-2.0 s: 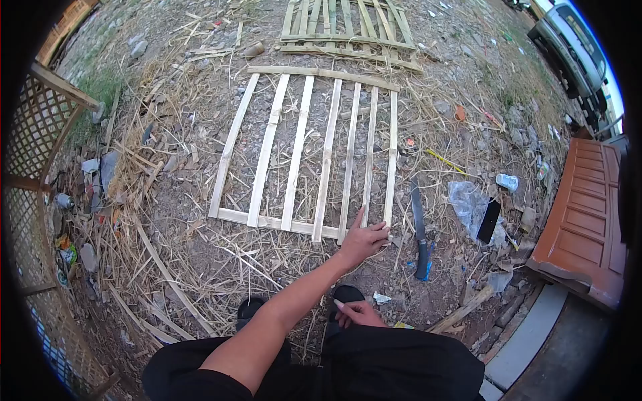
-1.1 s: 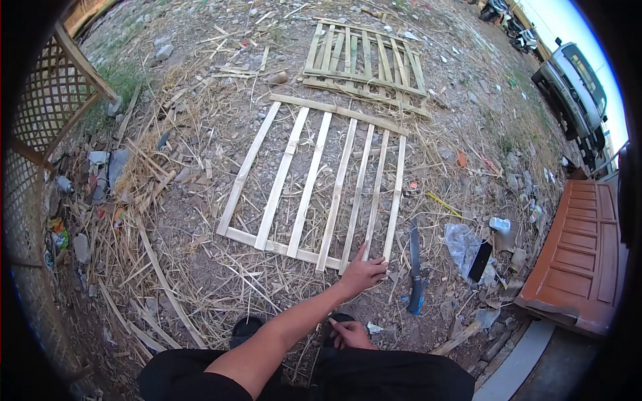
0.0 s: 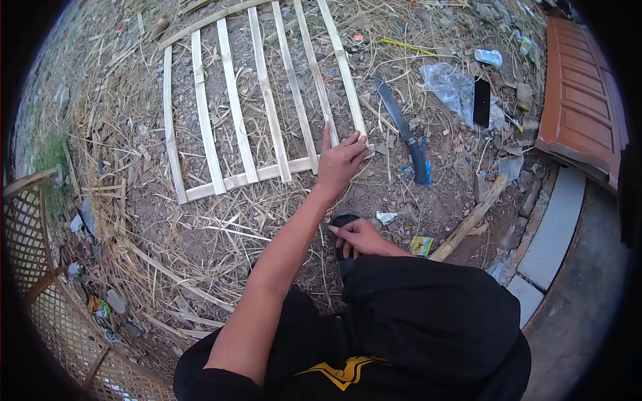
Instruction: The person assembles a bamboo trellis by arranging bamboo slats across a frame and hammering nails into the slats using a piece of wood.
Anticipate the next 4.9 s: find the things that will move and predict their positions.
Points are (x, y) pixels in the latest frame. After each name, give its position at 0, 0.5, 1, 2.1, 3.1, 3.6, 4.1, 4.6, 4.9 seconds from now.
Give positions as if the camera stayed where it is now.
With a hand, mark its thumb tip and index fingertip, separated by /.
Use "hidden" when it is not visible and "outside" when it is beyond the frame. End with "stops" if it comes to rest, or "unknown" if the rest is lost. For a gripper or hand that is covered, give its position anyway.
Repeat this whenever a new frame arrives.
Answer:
right hand: (331, 228)/(341, 246) (374, 149)/(375, 143) (380, 150)/(380, 143) (373, 154)/(371, 147) (372, 155)/(371, 149) (372, 158)/(370, 150) (368, 159)/(366, 149) (351, 172)/(347, 157) (356, 179)/(351, 161)

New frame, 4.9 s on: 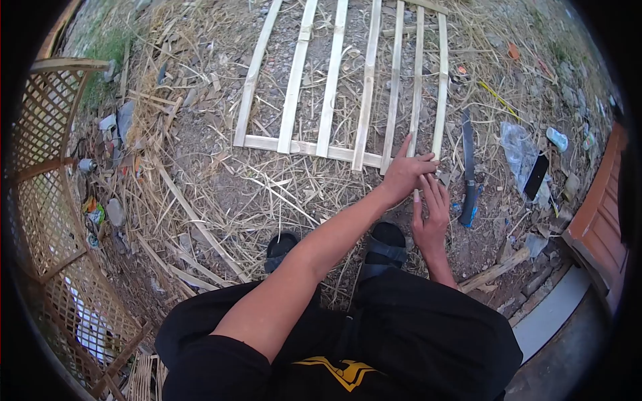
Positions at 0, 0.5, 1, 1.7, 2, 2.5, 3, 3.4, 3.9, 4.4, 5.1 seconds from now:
thick wooden stick: (485, 277) (485, 277) (485, 277) (485, 277) (485, 277) (485, 277) (485, 277) (485, 277) (487, 279) (490, 256) (479, 234)
left hand: (428, 176)/(435, 169) (433, 177)/(437, 169) (433, 171)/(437, 167) (434, 172)/(437, 168) (434, 172)/(437, 168) (435, 172)/(437, 168) (434, 172)/(435, 169) (435, 172)/(435, 168) (434, 172)/(436, 168) (437, 172)/(437, 165) (440, 169)/(436, 163)
right hand: (419, 196)/(423, 177) (468, 201)/(472, 193) (474, 203)/(478, 197) (467, 195)/(476, 191) (463, 192)/(474, 187) (465, 192)/(475, 185) (455, 222)/(457, 219) (458, 258)/(469, 254) (473, 284)/(472, 295) (469, 276)/(469, 277) (456, 264)/(458, 261)

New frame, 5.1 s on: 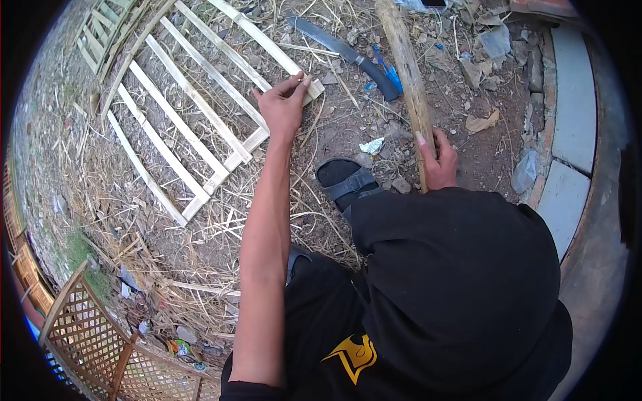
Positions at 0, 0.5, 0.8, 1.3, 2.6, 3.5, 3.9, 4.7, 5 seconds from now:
thick wooden stick: (411, 88) (408, 91) (404, 90) (353, 100) (353, 104) stops
right hand: (419, 137)/(424, 130) (416, 137)/(419, 131) (414, 139)/(418, 131) (396, 168)/(406, 133) (393, 173)/(400, 139) unknown

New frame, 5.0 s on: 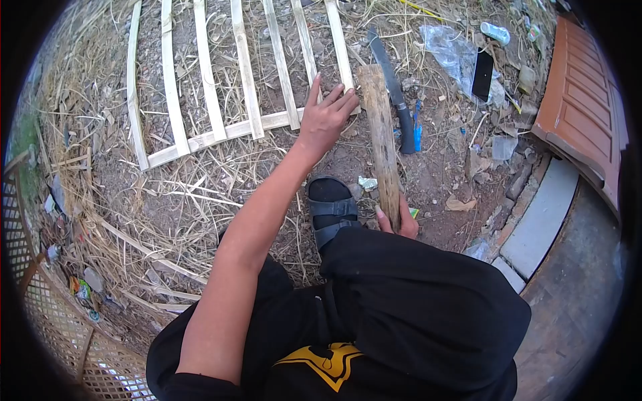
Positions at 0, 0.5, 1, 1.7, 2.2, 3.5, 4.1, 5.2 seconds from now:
thick wooden stick: (382, 144) (382, 145) (386, 150) (398, 146) (382, 154) (400, 148) (390, 146) (399, 129)
left hand: (346, 107)/(357, 96) (348, 104)/(353, 98) (345, 100)/(350, 94) (352, 104)/(353, 94) (354, 103)/(354, 93) (352, 103)/(354, 92) (350, 104)/(349, 99) (335, 115)/(332, 95)
right hand: (379, 212)/(397, 190) (378, 212)/(396, 191) (380, 213)/(401, 193) (381, 215)/(402, 195) (378, 214)/(397, 194) (387, 210)/(400, 193) (385, 208)/(399, 190) (382, 194)/(393, 181)

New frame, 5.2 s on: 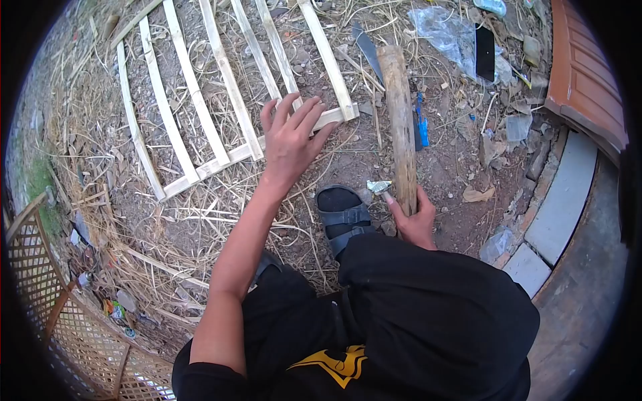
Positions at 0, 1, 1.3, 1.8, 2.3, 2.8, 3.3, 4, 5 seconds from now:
thick wooden stick: (401, 127) (366, 78) (364, 78) (368, 76) (368, 78) (367, 75) (365, 80) (364, 82) (363, 72)
pale bamboo slat: (323, 46) (316, 29) (315, 32) (305, 27) (304, 27) (303, 27) (314, 45) (315, 44) (309, 27)
left hand: (329, 125)/(322, 106) (248, 161)/(219, 142) (229, 181)/(224, 150) (216, 195)/(212, 173) (206, 190)/(213, 171) (202, 182)/(191, 160) (158, 188)/(152, 186) (160, 189)/(159, 184) (159, 189)/(159, 186)
right hand: (391, 198)/(402, 182) (347, 111)/(359, 104) (346, 112)/(356, 104) (350, 110)/(358, 106) (352, 111)/(360, 106) (352, 113)/(359, 106) (348, 115)/(360, 107) (340, 117)/(358, 102) (343, 116)/(357, 100)

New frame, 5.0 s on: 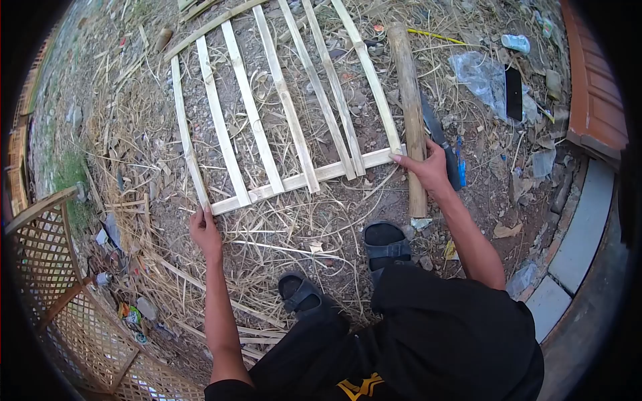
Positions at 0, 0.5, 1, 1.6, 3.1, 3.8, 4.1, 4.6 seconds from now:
thick wooden stick: (412, 117) (409, 115) (410, 108) (414, 109) (412, 122) (427, 166) (428, 172) (427, 173)
bamboo crosspiece slat: (305, 179) (306, 177) (306, 171) (310, 167) (318, 164) stops
pale bamboo slat: (185, 135) (184, 136) (182, 133) (193, 125) stops
left hand: (206, 208)/(205, 205) (205, 208)/(203, 204) (206, 207)/(203, 203) (294, 158)/(289, 142) (391, 138)/(397, 130) (396, 135)/(395, 129) (396, 134)/(393, 126) (401, 133)/(401, 123)
right hand: (395, 157)/(405, 143) (394, 160)/(403, 139) (393, 150)/(404, 127) (394, 141)/(405, 120) (419, 193)/(429, 174) (424, 229)/(435, 218) (425, 237)/(438, 225) (425, 235)/(437, 224)

